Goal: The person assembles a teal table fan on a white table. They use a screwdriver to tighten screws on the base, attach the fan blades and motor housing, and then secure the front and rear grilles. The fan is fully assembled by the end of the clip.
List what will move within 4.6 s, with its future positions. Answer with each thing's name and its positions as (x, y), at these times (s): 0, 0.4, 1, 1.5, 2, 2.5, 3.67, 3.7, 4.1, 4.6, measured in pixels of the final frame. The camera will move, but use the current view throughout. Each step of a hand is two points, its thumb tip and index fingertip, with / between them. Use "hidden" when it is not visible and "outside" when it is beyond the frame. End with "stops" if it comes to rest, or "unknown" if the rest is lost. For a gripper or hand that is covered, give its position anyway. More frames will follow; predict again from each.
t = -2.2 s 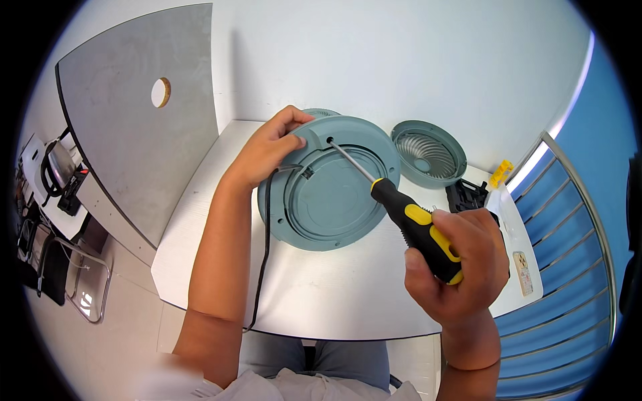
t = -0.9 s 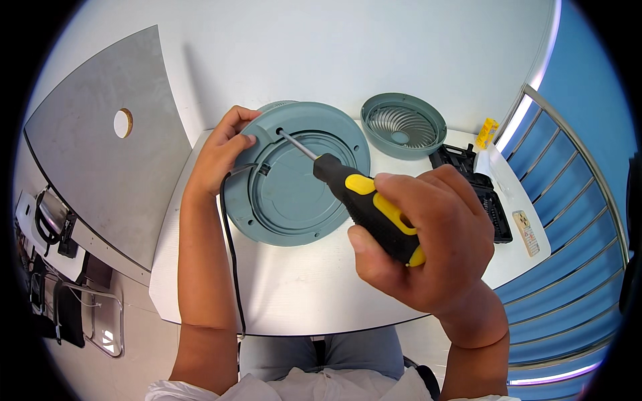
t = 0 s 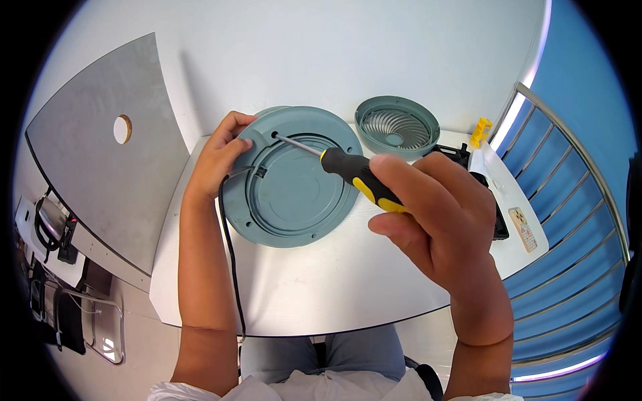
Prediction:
black and yellow screwdriver: (347, 167) (350, 172) (345, 177) (337, 177) (343, 173) (341, 175) (341, 163) (339, 167) (336, 158) (334, 152)
right hand: (376, 225)/(381, 165) (374, 222)/(383, 170) (373, 243)/(386, 186) (346, 246)/(382, 184) (354, 227)/(393, 172) (349, 216)/(387, 173) (367, 207)/(372, 152) (367, 209)/(367, 156) (358, 203)/(382, 142) (359, 192)/(380, 139)

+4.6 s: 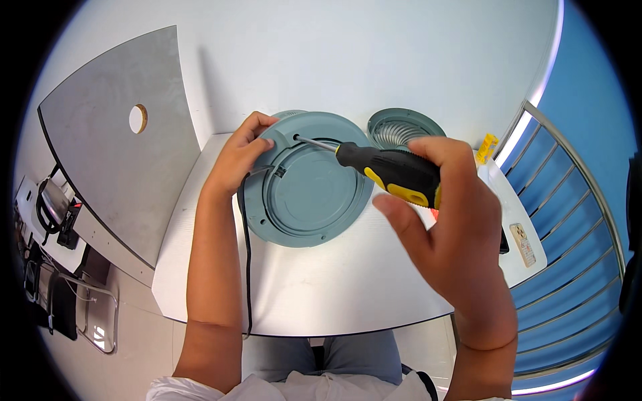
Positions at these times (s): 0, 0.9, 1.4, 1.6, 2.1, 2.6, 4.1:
black and yellow screwdriver: (363, 160) (363, 163) (363, 165) (358, 168) (363, 160) (363, 152) (350, 156)
right hand: (383, 198)/(406, 152) (377, 198)/(410, 162) (367, 212)/(404, 162) (379, 210)/(387, 153) (381, 205)/(403, 156) (378, 189)/(394, 143) (372, 195)/(378, 155)

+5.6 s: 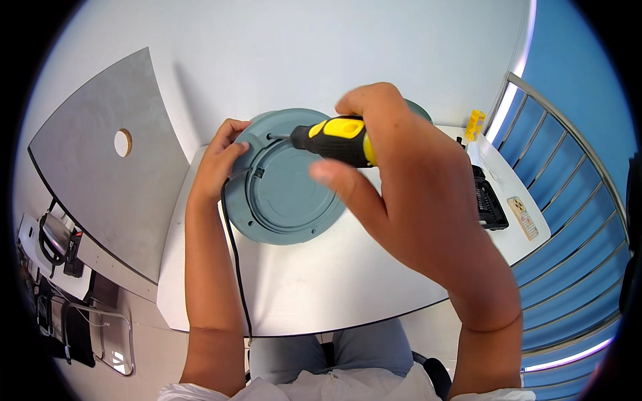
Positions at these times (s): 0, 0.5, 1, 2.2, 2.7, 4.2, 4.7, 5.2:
black and yellow screwdriver: (315, 138) (315, 129) (309, 136) (396, 164) (354, 168) (324, 155) (320, 157) (328, 146)
right hand: (335, 170)/(340, 116) (333, 153)/(339, 114) (354, 159)/(331, 115) (434, 209)/(444, 169) (388, 207)/(386, 171) (364, 192)/(341, 165) (358, 197)/(348, 151) (349, 183)/(355, 128)

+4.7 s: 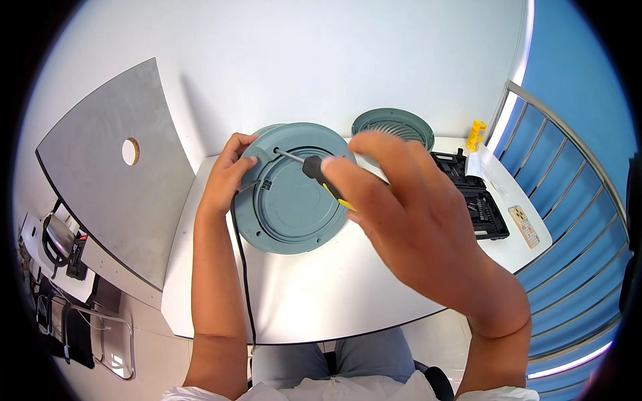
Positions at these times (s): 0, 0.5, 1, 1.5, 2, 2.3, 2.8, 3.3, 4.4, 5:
black and yellow screwdriver: (324, 173) (332, 164) (328, 163) (314, 170) (317, 168) (314, 172) (317, 165) (322, 165) (322, 163) (336, 153)
right hand: (360, 211)/(350, 169) (352, 199)/(357, 147) (339, 191)/(350, 157) (355, 197)/(331, 178) (334, 206)/(352, 164) (357, 201)/(326, 181) (346, 195)/(345, 160) (374, 197)/(352, 161) (378, 173)/(370, 175) (357, 143)/(389, 171)

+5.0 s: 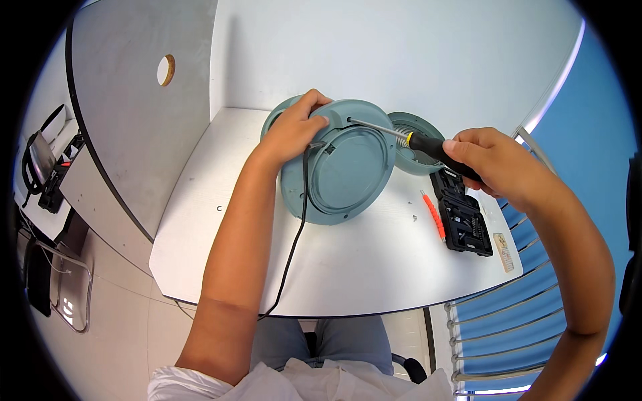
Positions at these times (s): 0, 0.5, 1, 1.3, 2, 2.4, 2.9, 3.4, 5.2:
teal table fan: (331, 158) (330, 158) (335, 159) (335, 160) (364, 139) (355, 132) (361, 148) (346, 155) (364, 165)
black and yellow screwdriver: (421, 143) (498, 124) (417, 154) (411, 163) (438, 171) (438, 178) (433, 204) (417, 199) hidden
left hand: (325, 120)/(330, 111) (329, 120)/(330, 109) (331, 128)/(321, 115) (329, 124)/(323, 114) (340, 151)/(331, 119) (311, 205)/(309, 169) (280, 226)/(296, 213) (270, 214)/(280, 203) (332, 224)/(288, 167)
right hand: (446, 143)/(457, 172) (519, 159)/(520, 151) (397, 161)/(395, 160) (395, 172)/(391, 170) (425, 175)/(418, 172) (430, 187)/(419, 184) (415, 204)/(404, 202) (402, 202)/(389, 199) (415, 196)/(406, 185)

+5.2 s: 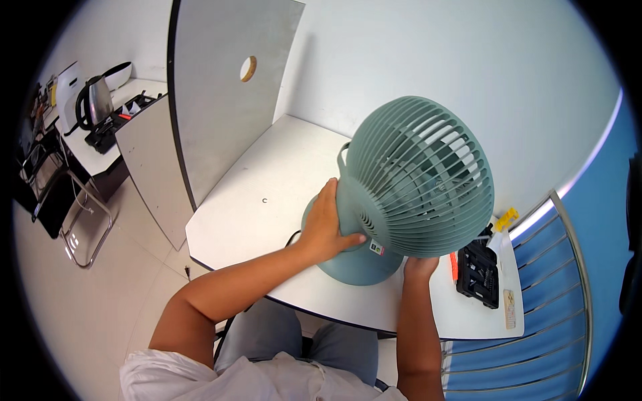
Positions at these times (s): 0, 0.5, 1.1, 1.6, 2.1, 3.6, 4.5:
teal table fan: (399, 195) (408, 187) (376, 174) (371, 158) (359, 155) (345, 160) (350, 160)
black and yellow screwdriver: hidden (450, 242) (450, 235) (412, 239) (425, 225) (426, 209) (400, 222)
left hand: (360, 239)/(335, 180) (368, 213)/(354, 161) (348, 188)/(346, 149) (321, 118)/(343, 119) (290, 148)/(310, 137) (265, 136)/(293, 117) (287, 133)/(296, 113)
right hand: (438, 234)/(433, 223) (444, 236)/(438, 222) (430, 237)/(419, 219) (377, 250)/(377, 235) (410, 231)/(396, 217) (417, 224)/(428, 220) (396, 237)/(405, 233)

